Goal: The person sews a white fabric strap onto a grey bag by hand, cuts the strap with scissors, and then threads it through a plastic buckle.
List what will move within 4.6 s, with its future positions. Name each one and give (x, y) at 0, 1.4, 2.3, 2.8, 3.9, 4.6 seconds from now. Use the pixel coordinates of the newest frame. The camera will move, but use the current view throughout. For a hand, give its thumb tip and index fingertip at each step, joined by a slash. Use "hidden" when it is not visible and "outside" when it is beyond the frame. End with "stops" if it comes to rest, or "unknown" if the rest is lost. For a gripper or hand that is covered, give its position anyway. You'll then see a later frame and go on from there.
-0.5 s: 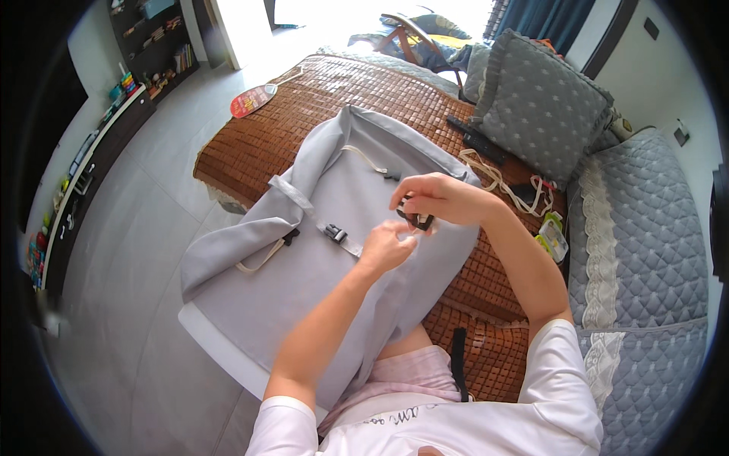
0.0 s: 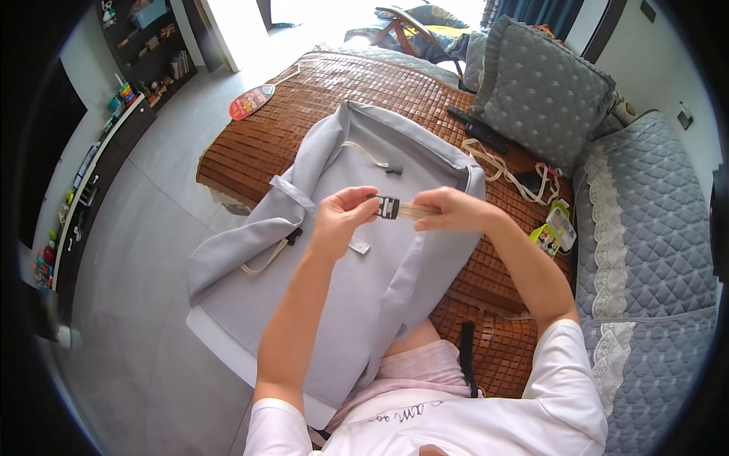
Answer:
black plastic buckle: (386, 206) (340, 281) (289, 211) (299, 232) (306, 251) (327, 261)
white fabric strap: (419, 211) (377, 265) (337, 206) (344, 222) (337, 236) (401, 219)
grey strap with black buckle: (358, 245) (358, 245) (290, 157) (289, 196) (303, 214) (303, 214)
left hand: (376, 202)/(376, 193) (346, 279)/(343, 273) (293, 201)/(292, 200) (305, 226)/(304, 221) (306, 257)/(299, 245) (323, 269)/(315, 271)
right hand: (416, 228)/(411, 213) (363, 241)/(368, 236) (307, 167)/(311, 163) (311, 192)/(320, 207) (319, 215)/(317, 210) (356, 252)/(346, 249)

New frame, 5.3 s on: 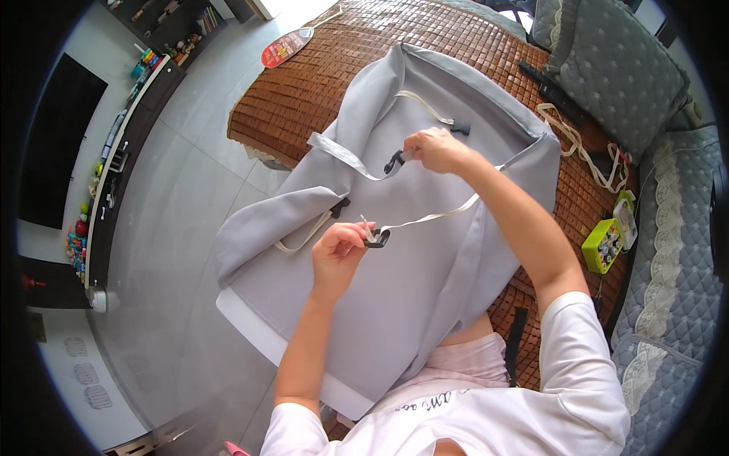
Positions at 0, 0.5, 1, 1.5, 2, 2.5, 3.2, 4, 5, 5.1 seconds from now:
black plastic buckle: (377, 237) (379, 238) (382, 240) (393, 250) (421, 218) (429, 238) (448, 249) (445, 245) (443, 256) (450, 262)
white fabric strap: (439, 215) (440, 214) (442, 220) (420, 231) (450, 222) (463, 237) (475, 248) (470, 256) (471, 267) (513, 239)
grey strap with black buckle: (394, 163) (390, 172) (386, 185) (389, 175) stops
left hand: (371, 244)/(358, 245) (369, 243)/(360, 245) (369, 243)/(368, 245) (387, 258)/(388, 237) (415, 220)/(422, 203) (433, 236)/(437, 227) (453, 248)/(455, 239) (445, 250)/(442, 237) (438, 250)/(437, 245) (440, 251)/(440, 246)
right hand: (417, 158)/(408, 154) (413, 153)/(402, 157) (417, 186)/(398, 177) (419, 221)/(415, 220) (446, 214)/(438, 212) (481, 242)/(477, 231) (475, 258)/(475, 259) (472, 268)/(472, 261) (460, 272)/(469, 248) (449, 277)/(457, 250)

